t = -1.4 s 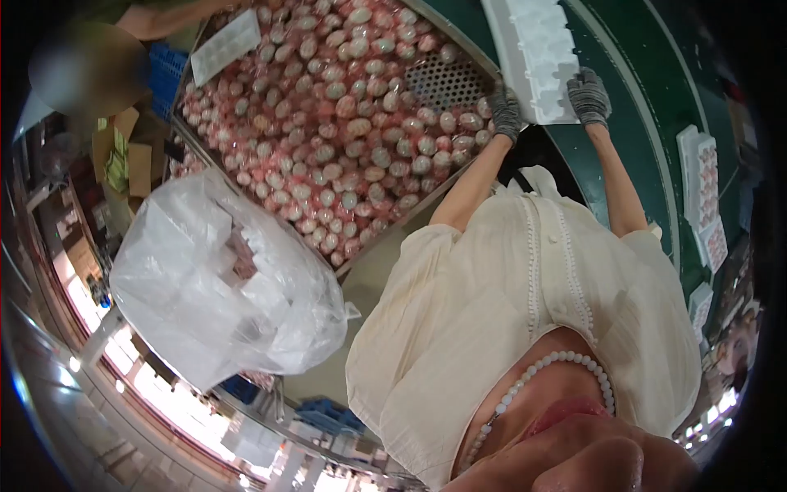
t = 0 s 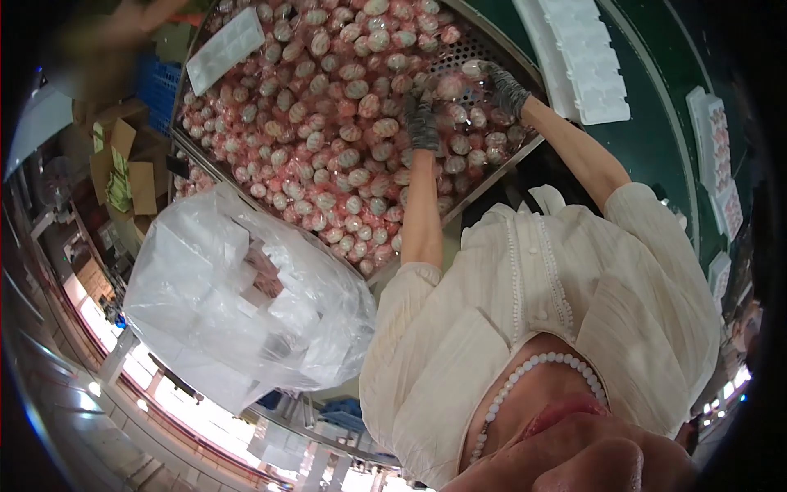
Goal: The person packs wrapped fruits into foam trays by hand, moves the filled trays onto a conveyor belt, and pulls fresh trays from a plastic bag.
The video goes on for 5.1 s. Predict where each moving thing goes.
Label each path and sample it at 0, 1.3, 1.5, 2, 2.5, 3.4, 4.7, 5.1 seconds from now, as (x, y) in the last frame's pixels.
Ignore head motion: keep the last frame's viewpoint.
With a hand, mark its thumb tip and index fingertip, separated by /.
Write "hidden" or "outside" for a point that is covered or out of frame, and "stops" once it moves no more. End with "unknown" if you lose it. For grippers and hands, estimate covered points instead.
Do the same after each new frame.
plastic-wrapped fruit: (421, 90) outside outside outside (556, 3) hidden (554, 11) (554, 11)
plastic-wrapped fruit: (475, 71) outside outside outside (576, 4) (568, 11) (579, 13) (579, 13)
left hand: (431, 94)/(428, 88) outside outside (560, 6)/outside (556, 14)/outside (561, 13)/(551, 4) (369, 95)/(345, 89) (366, 88)/(339, 84)
right hand: (480, 62)/(472, 68) outside outside (601, 3)/outside (581, 8)/outside (571, 8)/(574, 1) (416, 86)/(391, 74) (394, 61)/(391, 48)

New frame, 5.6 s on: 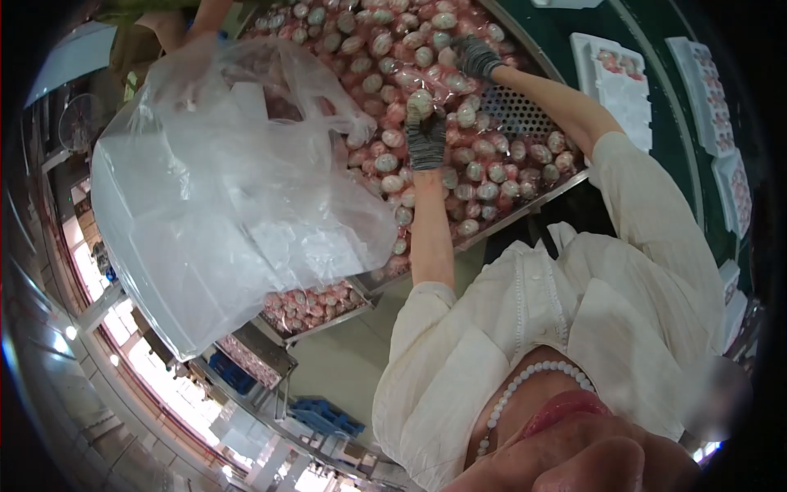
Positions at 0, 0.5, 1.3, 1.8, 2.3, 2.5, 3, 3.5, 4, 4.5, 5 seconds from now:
plastic-wrapped fruit: (421, 103) (439, 126) (621, 82) (613, 86) (605, 90) (610, 93) stops
plastic-wrapped fruit: (449, 58) (460, 52) (656, 100) (647, 94) (632, 96) stops
plastic-wrapped fruit: hidden hidden hidden hidden hidden hidden hidden hidden hidden (453, 118) (617, 112)
plastic-wrapped fruit: hidden hidden hidden hidden hidden hidden hidden hidden hidden (501, 122) (660, 142)
left hand: (425, 115)/(429, 103) (432, 126)/(434, 115) (619, 104)/(622, 70) (621, 94)/(617, 70) (605, 86)/(606, 75) (611, 93)/(610, 77) (626, 97)/(620, 87) (477, 95)/(465, 83) (423, 125)/(408, 115) (460, 126)/(451, 112) (620, 124)/(615, 98)
right hand: (452, 63)/(447, 41) (456, 57)/(459, 45) (655, 103)/(662, 84) (646, 93)/(644, 77) (635, 101)/(633, 88) (640, 111)/(640, 89) (629, 97)/(625, 83) (567, 111)/(561, 90) (471, 118)/(461, 112) (496, 131)/(499, 116) (654, 142)/(664, 129)

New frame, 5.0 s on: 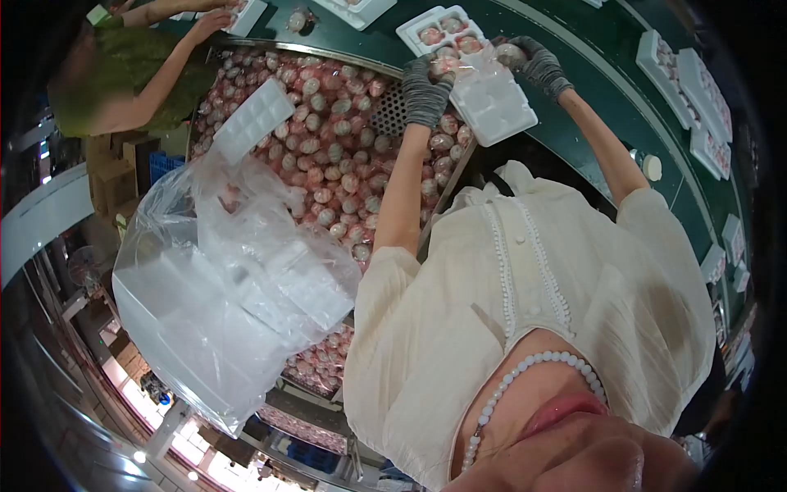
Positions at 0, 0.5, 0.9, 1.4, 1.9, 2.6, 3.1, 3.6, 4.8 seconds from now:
plastic-wrapped fruit: (443, 68) (461, 72) (462, 74) (463, 77) (465, 77) (462, 66) (460, 58) stops
plastic-wrapped fruit: (509, 57) (476, 63) (480, 63) (485, 64) (483, 66) (481, 54) (480, 45) stops
plastic-wrapped fruit: hidden hidden hidden hidden hidden hidden (342, 196) (347, 215) (474, 74)
plastic-wrapped fruit: hidden hidden hidden hidden hidden hidden hidden (340, 188) (494, 65)
left hand: (450, 75)/(432, 58) (460, 76)/(456, 51) (467, 77)/(467, 58) (462, 84)/(459, 64) (463, 80)/(460, 70) (385, 131)/(362, 122) (339, 202)/(337, 198) (348, 216)/(334, 214) (484, 84)/(471, 58)
right hand: (501, 62)/(507, 42) (485, 67)/(473, 47) (483, 62)/(474, 45) (491, 64)/(481, 46) (485, 61)/(483, 52) (442, 68)/(436, 60) (339, 170)/(337, 159) (338, 196)/(343, 183) (501, 69)/(490, 48)

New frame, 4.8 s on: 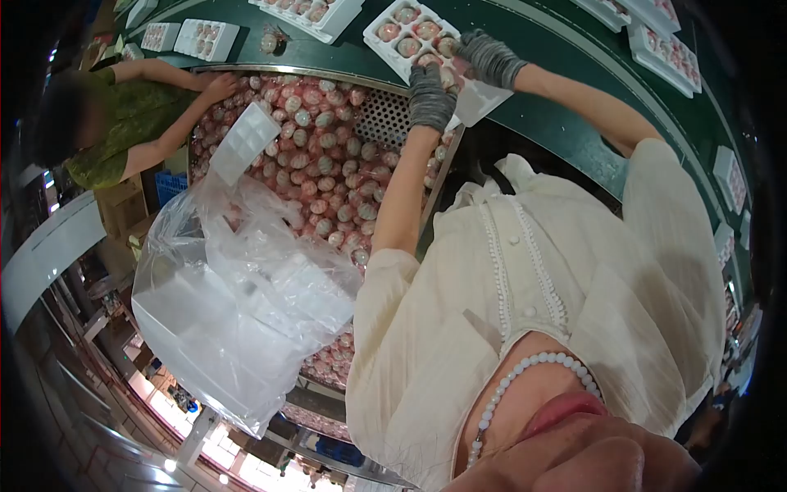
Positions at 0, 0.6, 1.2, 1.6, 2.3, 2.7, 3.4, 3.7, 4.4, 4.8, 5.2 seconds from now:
plastic-wrapped fruit: hidden hidden hidden hidden hidden (367, 190) (431, 107) (472, 104) (475, 103) (474, 102) (468, 103)
plastic-wrapped fruit: hidden hidden hidden hidden (392, 183) (389, 168) (509, 84) (492, 91) stops
left hand: (454, 88)/(436, 63) (460, 92)/(443, 68) (445, 77)/(441, 70) (455, 88)/(439, 80) (390, 206)/(370, 192) (386, 195)/(369, 188) (440, 113)/(425, 98) (480, 115)/(471, 95) (473, 110)/(471, 98) (471, 105)/(470, 98) (465, 110)/(446, 101)
right hand: (470, 68)/(456, 48) (464, 68)/(461, 55) (467, 62)/(462, 57) (471, 72)/(461, 67) (394, 192)/(385, 172) (386, 167)/(388, 156) (502, 91)/(508, 70) (492, 93)/(492, 67) (489, 89)/(489, 73) (484, 89)/(486, 79) (467, 82)/(471, 69)

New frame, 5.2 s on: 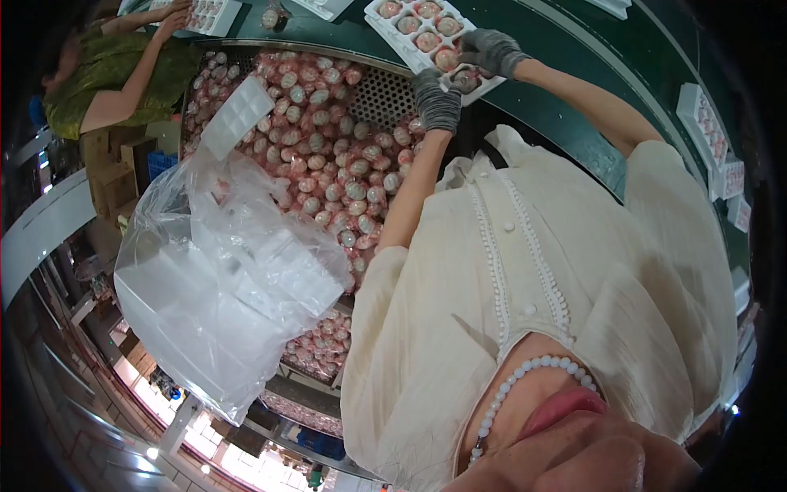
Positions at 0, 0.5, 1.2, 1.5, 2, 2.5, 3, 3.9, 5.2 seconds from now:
white foam tray: (435, 37) (432, 36) (628, 43) (634, 33) (683, 75) stops
plastic-wrapped fruit: (389, 9) (390, 9) (644, 9) hidden hidden hidden hidden hidden hidden
plastic-wrapped fruit: hidden outside (663, 28) hidden hidden hidden hidden hidden hidden
plastic-wrapped fruit: (408, 23) (408, 25) (636, 22) hidden hidden hidden hidden hidden hidden
plastic-wrapped fruit: (428, 9) (427, 10) (653, 42) hidden hidden hidden hidden hidden hidden
plastic-wrapped fruit: (427, 41) (426, 42) (625, 36) hidden hidden hidden hidden hidden hidden
plastic-wrapped fruit: (448, 25) (448, 26) (645, 57) hidden hidden hidden hidden hidden hidden
plastic-wrapped fruit: (446, 59) (443, 59) (614, 52) hidden hidden hidden hidden hidden hidden
plastic-wrapped fruit: (465, 44) (544, 48) (634, 72) hidden hidden hidden hidden hidden hidden
plastic-wrapped fruit: (465, 80) (529, 70) (604, 69) hidden hidden hidden hidden hidden hidden
plastic-wrapped fruit: (484, 69) (549, 72) (623, 87) hidden hidden hidden hidden hidden hidden
large clear plastic bag of trays: (225, 283) (225, 283) (225, 283) (225, 283) (225, 283) (213, 325) (235, 323) (227, 277) (227, 277)
white foam tray: hidden hidden hidden hidden hidden hidden hidden (205, 240) (444, 17)
left hand: (461, 87)/(442, 77) (463, 84)/(425, 78) (603, 61)/(593, 36) (616, 38)/(597, 24) (336, 113)/(316, 116) (271, 283)/(261, 281) (221, 285)/(207, 287) (224, 246)/(214, 257) (446, 47)/(423, 43)
right hand: (465, 58)/(469, 47) (446, 54)/(446, 39) (624, 81)/(628, 86) (629, 58)/(627, 60) (516, 70)/(511, 62) (237, 229)/(232, 226) (270, 255)/(270, 254) (214, 235)/(221, 216) (470, 19)/(471, 8)

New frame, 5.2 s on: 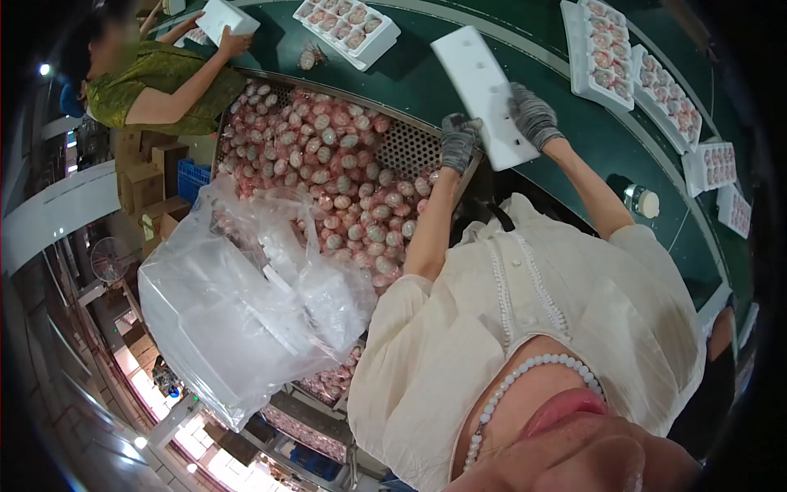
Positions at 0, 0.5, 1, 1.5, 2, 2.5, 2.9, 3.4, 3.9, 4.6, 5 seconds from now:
white foam tray: (483, 96) (470, 101) (447, 98) (487, 100) stops
white foam tray: hidden (519, 87) (504, 94) (471, 119) (470, 112) (470, 112) (470, 112) (470, 112) (470, 112) (470, 112) hidden
plastic-wrapped fruit: hidden hidden hidden hidden hidden hidden hidden hidden (335, 192) (367, 176) (440, 118)
plastic-wrapped fruit: hidden hidden hidden hidden hidden hidden hidden hidden (362, 178) (403, 154) (489, 148)
left hand: (481, 126)/(460, 118) (479, 127)/(461, 113) (459, 140)/(444, 132) (482, 130)/(449, 125) (349, 190)/(340, 191) (329, 185)/(310, 176) (326, 187)/(315, 176) (329, 172)/(320, 178) (335, 192)/(329, 190) (368, 182)/(375, 166) (449, 120)/(431, 107)
right hand: (508, 103)/(509, 89) (541, 94)/(542, 85) (520, 111)/(521, 92) (532, 91)/(526, 81) (354, 174)/(352, 162) (341, 150)/(333, 140) (349, 159)/(335, 146) (350, 163)/(346, 144) (365, 171)/(360, 157) (409, 146)/(400, 148) (500, 138)/(490, 127)

